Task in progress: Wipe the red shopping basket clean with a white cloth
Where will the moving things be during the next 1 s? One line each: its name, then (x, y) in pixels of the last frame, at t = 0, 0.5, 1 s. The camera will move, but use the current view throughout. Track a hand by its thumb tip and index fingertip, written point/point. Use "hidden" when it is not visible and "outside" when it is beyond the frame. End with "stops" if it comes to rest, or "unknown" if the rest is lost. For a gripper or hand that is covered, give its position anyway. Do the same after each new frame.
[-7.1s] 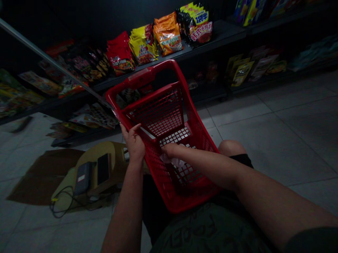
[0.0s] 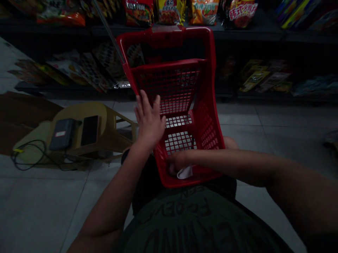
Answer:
red shopping basket: (174, 107) (167, 104) (168, 104)
left hand: (164, 117)/(163, 105) (171, 144)/(173, 146) (170, 146)/(170, 148)

